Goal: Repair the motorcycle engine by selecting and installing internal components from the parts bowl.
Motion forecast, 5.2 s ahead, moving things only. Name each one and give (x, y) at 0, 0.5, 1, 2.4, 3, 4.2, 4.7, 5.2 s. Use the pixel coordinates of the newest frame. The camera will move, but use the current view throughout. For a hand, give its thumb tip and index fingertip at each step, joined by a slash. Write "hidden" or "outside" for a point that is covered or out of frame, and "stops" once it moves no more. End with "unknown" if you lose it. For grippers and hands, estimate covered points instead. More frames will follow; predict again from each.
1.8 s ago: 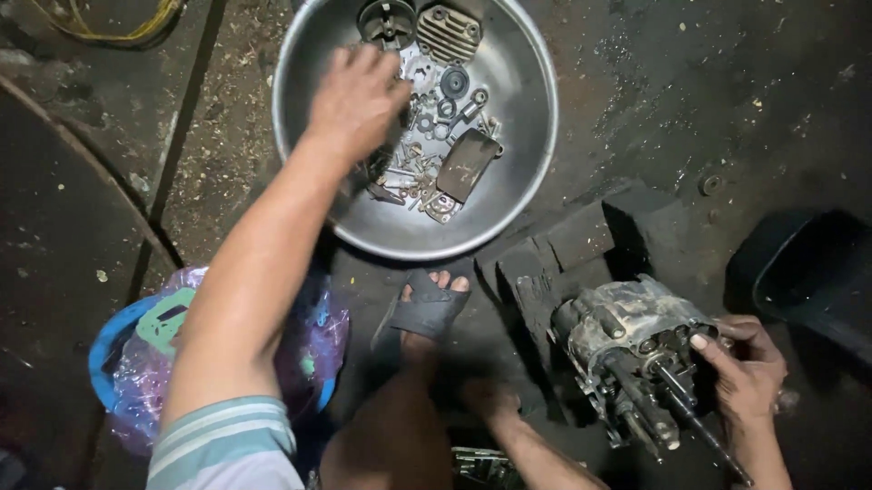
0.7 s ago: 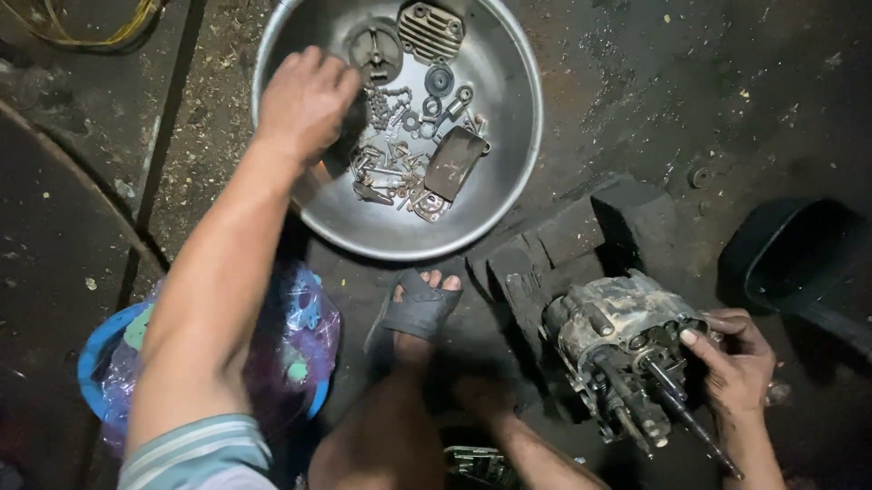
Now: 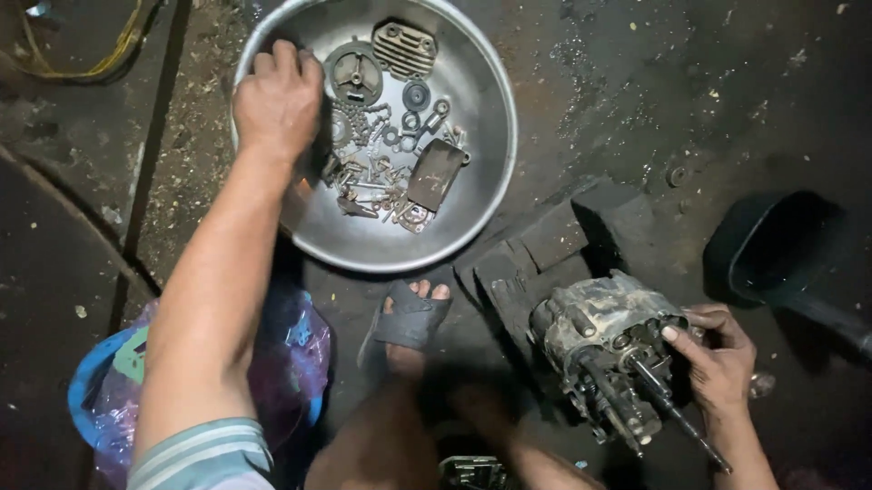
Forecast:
finned metal cover: (403, 48) (410, 37) (330, 28) (354, 47) stops
dark curved sheet-metal guard: (435, 174) (435, 174) (435, 174) (405, 62) (413, 80) stops
timing chain: (365, 125) (313, 139) stops
left hand: (304, 82)/(301, 55) (381, 87)/(420, 22) (315, 60)/(319, 6) (396, 85)/(395, 96) (448, 151)/(441, 154) (436, 141)/(430, 140) (391, 167)/(391, 157) (376, 168)/(370, 150)

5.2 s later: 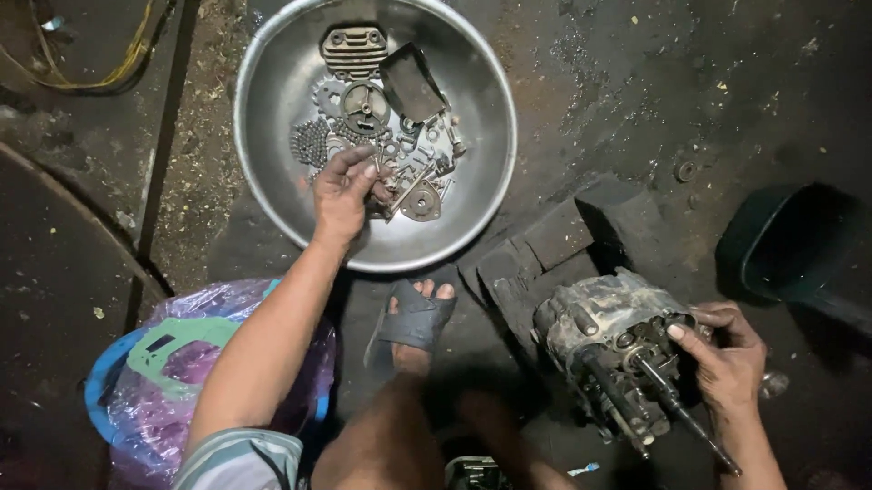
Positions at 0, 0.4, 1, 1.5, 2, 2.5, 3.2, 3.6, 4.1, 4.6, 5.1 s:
round metal plate with bolt ears: (420, 203) (420, 203) (420, 203) (418, 208) (305, 131) (324, 109) stops
left hand: (376, 171)/(370, 154) (362, 176)/(358, 159) (371, 237)/(366, 231) (401, 205)/(415, 194) (300, 132)/(285, 132) (415, 203)/(421, 207) (421, 187)/(415, 195) (438, 199)/(434, 199) (427, 216)/(435, 206) (416, 209)/(424, 186) (419, 218)/(418, 197)

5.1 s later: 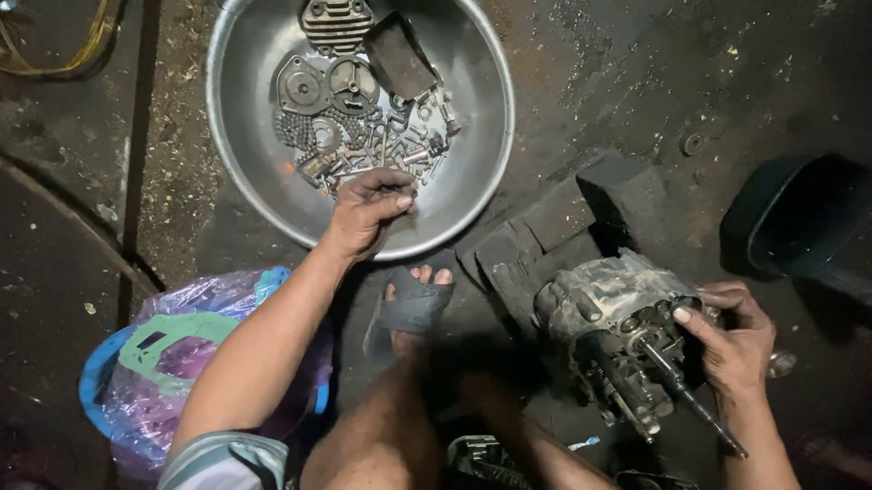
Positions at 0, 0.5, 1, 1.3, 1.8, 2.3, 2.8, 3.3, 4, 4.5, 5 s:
dark curved sheet-metal guard: (399, 56) (399, 56) (399, 56) (399, 56) (399, 56) (399, 56) (399, 56) (371, 53) (227, 60) (376, 44) (420, 47)
left hand: (410, 203)/(409, 180) (371, 214)/(368, 218) (379, 210)/(373, 208) (395, 182)/(383, 184) (429, 158)/(418, 155) (416, 121)/(410, 124) (394, 96)/(384, 95) (345, 41)/(338, 48) (197, 62)/(207, 69) (344, 32)/(365, 7) (429, 37)/(432, 17)

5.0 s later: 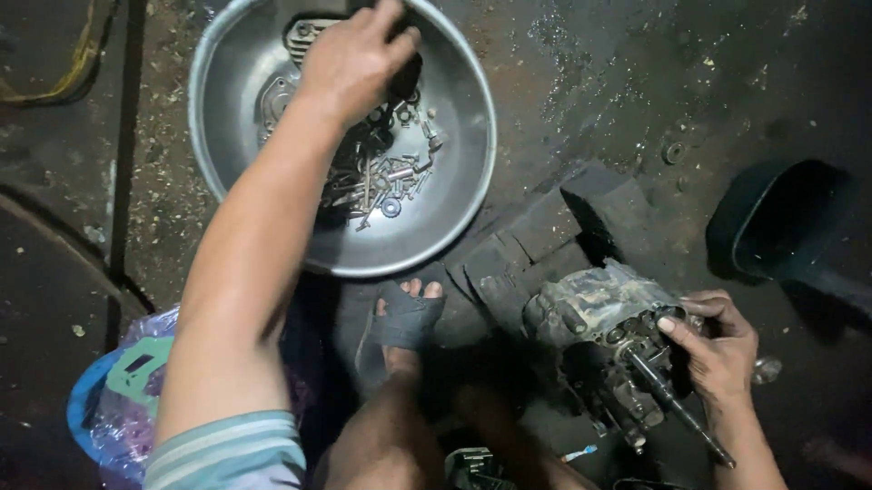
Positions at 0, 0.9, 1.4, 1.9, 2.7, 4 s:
dark curved sheet-metal guard: (401, 65) (381, 69) stops
left hand: (408, 56)/(411, 36) outside (210, 486)/(208, 476) (190, 225)/(245, 183) (201, 227)/(248, 191) (321, 192)/(335, 184)
right hand: (665, 324)/(686, 315) (650, 273)/(672, 263) (653, 285)/(679, 269) (667, 305)/(689, 302) (663, 310)/(685, 304) (652, 318)/(678, 315)

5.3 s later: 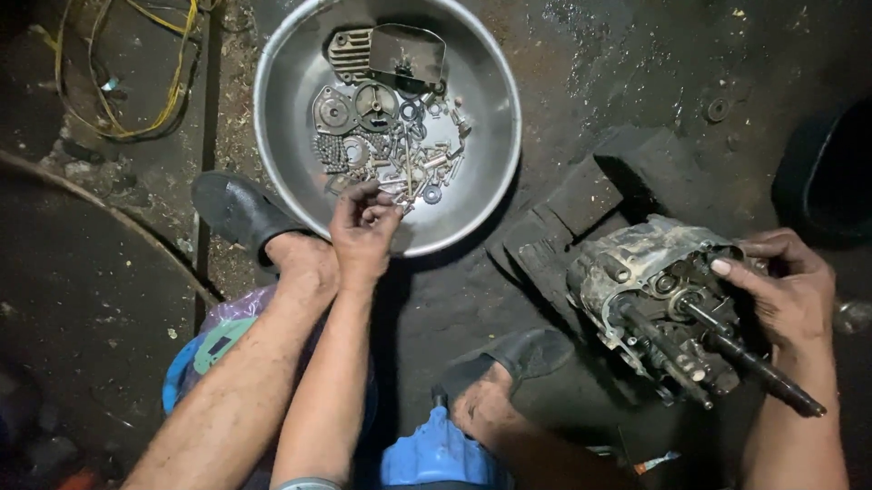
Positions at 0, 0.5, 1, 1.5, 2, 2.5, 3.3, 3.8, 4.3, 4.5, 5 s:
long thick bolt: (395, 186) (395, 186) (395, 186) (395, 186) (366, 136) (333, 77) (335, 96) stops
left hand: (346, 255)/(331, 238) (313, 205)/(325, 181) (417, 229)/(409, 217) (426, 196)/(432, 191) (411, 174)/(397, 181) (307, 104)/(307, 98) (394, 174)/(392, 169) (313, 124)/(308, 111) (351, 165)/(352, 155) (374, 202)/(380, 202) (404, 221)/(402, 218)

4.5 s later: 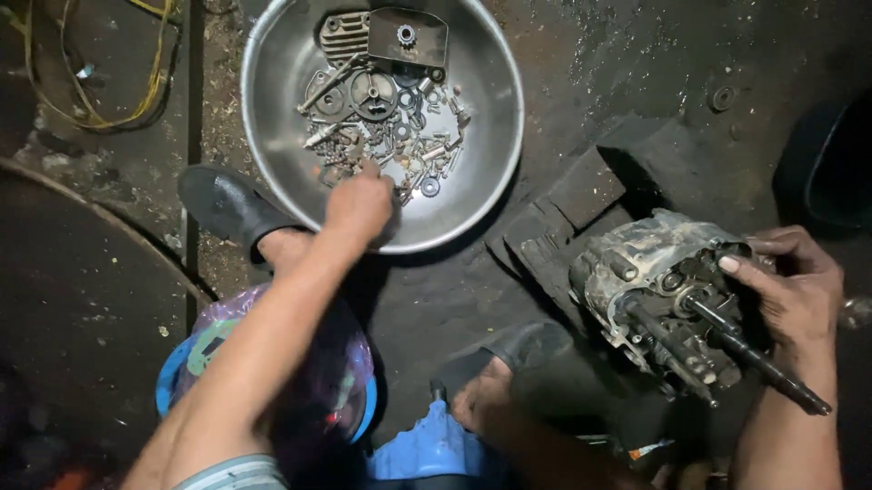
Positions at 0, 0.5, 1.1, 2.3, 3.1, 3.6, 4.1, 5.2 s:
timing chain: (324, 147) (324, 147) (324, 147) (324, 147) (317, 146) (324, 111) stops
left hand: (372, 193)/(377, 193) (403, 213)/(400, 209) (447, 194)/(417, 167) (448, 190)/(407, 168) (327, 174)/(320, 169) (292, 112)/(284, 109) (388, 228)/(382, 221) (395, 193)/(357, 151)

